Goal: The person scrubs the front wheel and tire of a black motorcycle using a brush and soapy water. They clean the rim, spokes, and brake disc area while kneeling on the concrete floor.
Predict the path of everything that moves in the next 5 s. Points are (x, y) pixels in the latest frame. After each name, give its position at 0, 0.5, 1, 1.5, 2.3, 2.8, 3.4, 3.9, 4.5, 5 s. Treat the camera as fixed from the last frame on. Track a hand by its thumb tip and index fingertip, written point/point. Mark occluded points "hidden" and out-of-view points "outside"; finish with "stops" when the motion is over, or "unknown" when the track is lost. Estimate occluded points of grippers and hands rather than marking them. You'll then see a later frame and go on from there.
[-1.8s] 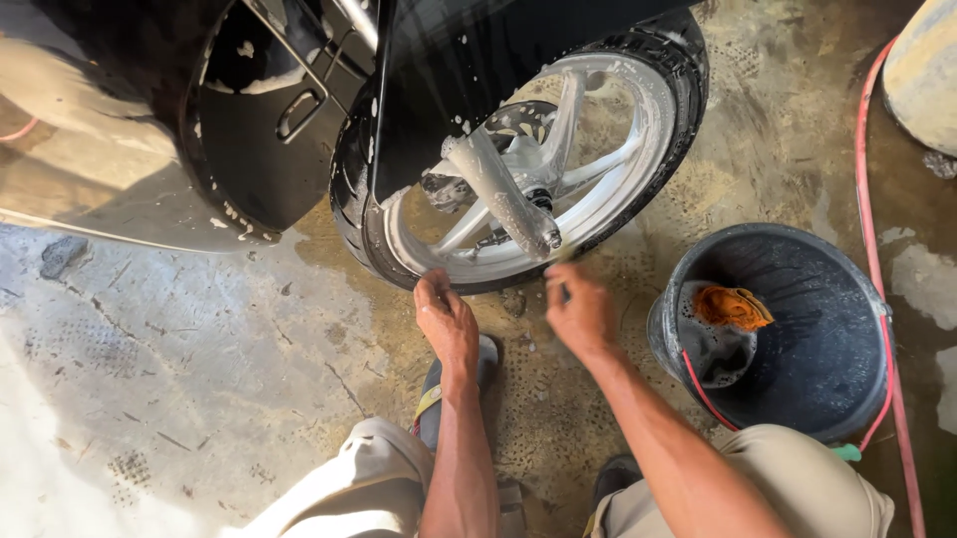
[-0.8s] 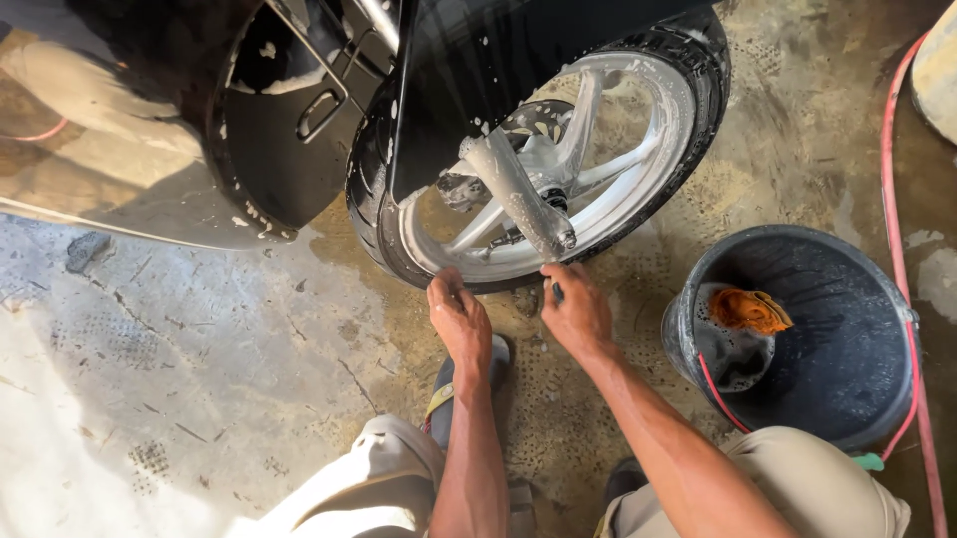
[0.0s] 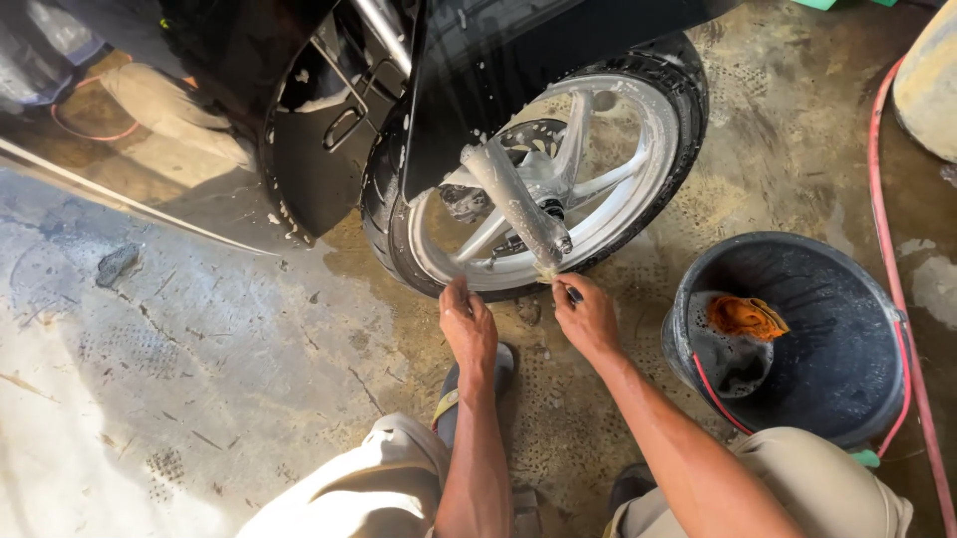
small paintbrush with black handle: (561, 284) (818, 263) (776, 377) (823, 348) (598, 266) (467, 288) (472, 309) (510, 325) (586, 312) (631, 302)
left hand: (472, 296)/(469, 282) (728, 333)/(739, 312) (756, 385)/(744, 385) (779, 363)/(768, 361) (497, 219)/(523, 218) (413, 256)/(445, 218) (429, 259)/(449, 260) (433, 308)/(446, 299) (451, 324)/(462, 311) (454, 334)/(467, 315)
right hand: (558, 289)/(556, 284) (822, 254)/(808, 267) (760, 369)/(756, 377) (830, 348)/(825, 349) (600, 263)/(581, 263) (469, 285)/(463, 274) (475, 318)/(472, 307) (503, 330)/(502, 323) (586, 312)/(584, 304) (631, 290)/(624, 290)

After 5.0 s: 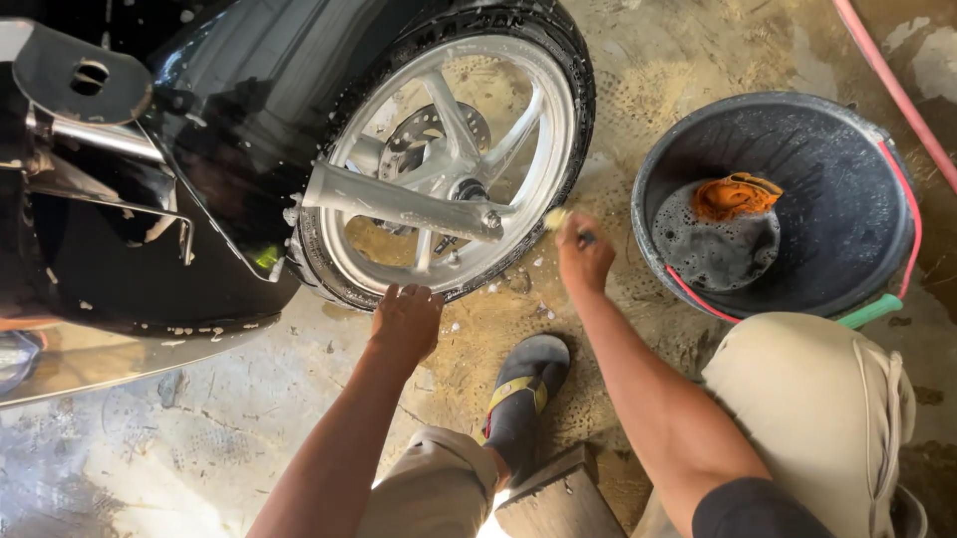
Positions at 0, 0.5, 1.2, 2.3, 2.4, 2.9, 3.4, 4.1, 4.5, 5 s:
small paintbrush with black handle: (570, 229) (596, 194) (584, 171) (596, 35) (607, 53) (503, 44) (511, 28) (507, 37) (512, 55) (471, 81)
left hand: (426, 327)/(432, 305) (434, 318)/(445, 282) (501, 258)/(524, 232) (519, 197)/(524, 146) (517, 192)/(524, 150) (467, 164)/(463, 83) (451, 139)/(387, 58) (444, 159)/(397, 84) (411, 195)/(376, 125) (384, 256)/(360, 184)
right hand: (563, 218)/(559, 220) (594, 187)/(592, 185) (581, 173)/(581, 167) (607, 34)/(598, 23) (622, 41)/(619, 41) (516, 51)/(508, 32) (519, 43)/(512, 25) (508, 47)/(499, 31) (514, 69)/(501, 55) (466, 94)/(458, 77)

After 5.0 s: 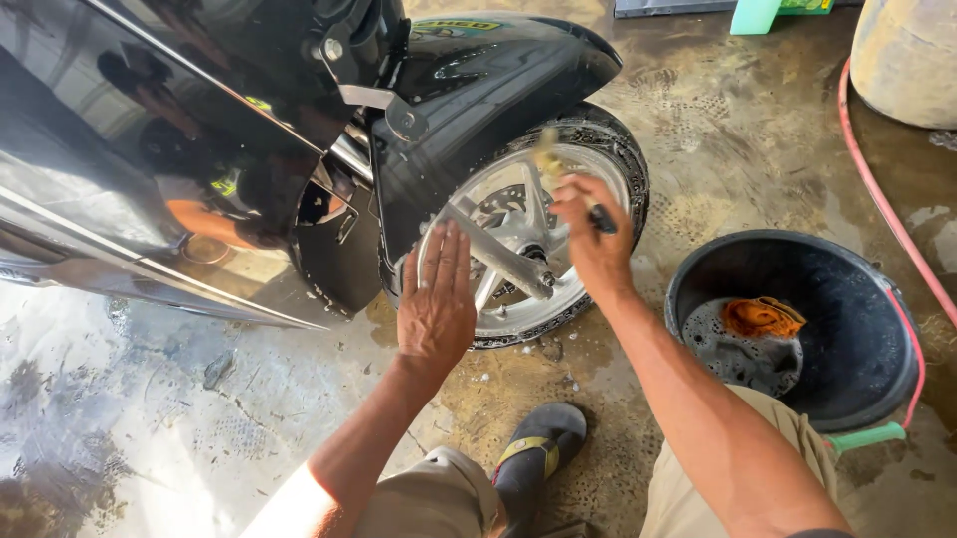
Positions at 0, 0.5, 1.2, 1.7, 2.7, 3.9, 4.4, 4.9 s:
small paintbrush with black handle: (568, 182) (539, 197) (493, 240) (537, 260) (526, 279) (484, 335) (483, 310) (476, 295)
left hand: (458, 295)/(459, 234) (451, 298)/(436, 238) (452, 301)/(436, 241) (447, 297)/(432, 239) (414, 306)/(412, 254) (410, 311)/(416, 255) (411, 310)/(417, 259) (425, 307)/(422, 256)
right hand: (563, 189)/(558, 177) (533, 217)/(527, 207) (482, 249)/(472, 240) (533, 255)/(524, 259) (529, 278)/(520, 280) (483, 351)/(475, 342) (483, 328)/(475, 321) (466, 309)/(469, 295)

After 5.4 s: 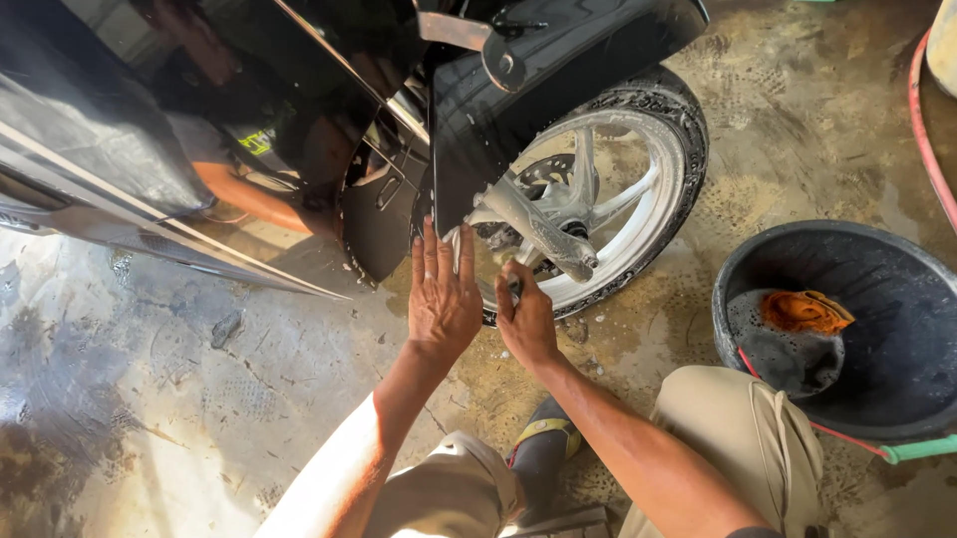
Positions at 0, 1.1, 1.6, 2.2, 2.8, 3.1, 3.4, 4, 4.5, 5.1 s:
small paintbrush with black handle: (513, 279) (510, 276) (497, 281) (488, 293) (491, 281) (494, 283) (500, 274) (502, 271) (511, 264) (510, 265)
left hand: (467, 285)/(465, 227) (461, 287)/(459, 232) (457, 308)/(464, 254) (468, 307)/(465, 253) (455, 313)/(467, 253) stops
right hand: (498, 281)/(499, 270) (501, 274)/(498, 259) (492, 288)/(489, 269) (492, 296)/(486, 282) (491, 280)/(502, 263) (482, 287)/(484, 280) (493, 278)/(498, 265) (496, 279)/(496, 261) (507, 272)/(507, 252) (503, 267)/(505, 246)

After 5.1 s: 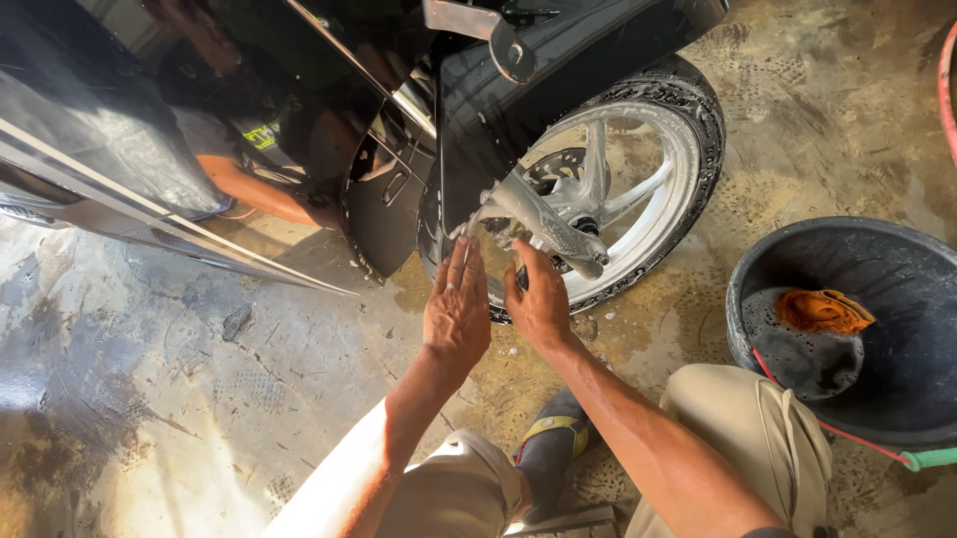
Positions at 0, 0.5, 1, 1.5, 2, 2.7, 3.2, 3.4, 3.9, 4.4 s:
small paintbrush with black handle: (519, 263) (496, 271) (505, 263) (508, 257) (509, 267) (512, 275) (516, 279) (511, 270) (502, 287) (511, 281)
right hand: (512, 265)/(513, 244) (489, 272)/(484, 255) (497, 264)/(495, 247) (501, 260)/(502, 241) (504, 270)/(502, 252) (506, 279)/(505, 264) (507, 282)/(504, 269) (502, 279)/(508, 266) (497, 293)/(496, 273) (507, 285)/(507, 267)

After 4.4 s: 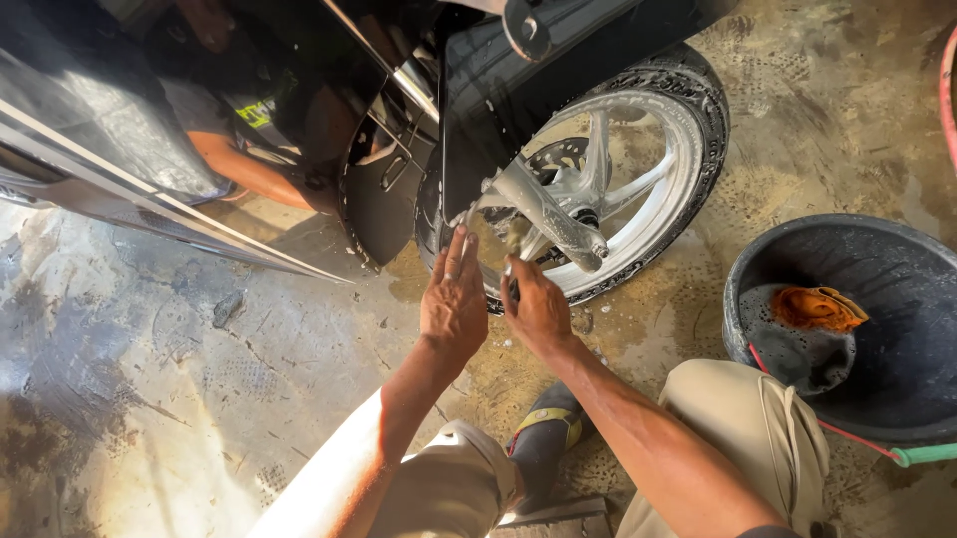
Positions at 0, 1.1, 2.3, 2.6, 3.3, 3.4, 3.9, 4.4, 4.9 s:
small paintbrush with black handle: (511, 273) (502, 278) (522, 256) (523, 256) (515, 262) (516, 283) (536, 302) (505, 255) (500, 272)
left hand: (459, 303)/(470, 253) (462, 304)/(470, 256) (464, 305)/(469, 257) (464, 306)/(471, 258) (448, 296)/(473, 248) (446, 294)/(472, 252) (450, 287)/(468, 256) (418, 273)/(436, 219) (427, 273)/(438, 219)
right hand: (508, 277)/(508, 259) (504, 282)/(492, 265) (514, 260)/(519, 242) (514, 255)/(520, 239) (509, 262)/(499, 254) (512, 276)/(508, 279) (528, 311)/(525, 304) (518, 260)/(501, 247) (502, 278)/(490, 265)

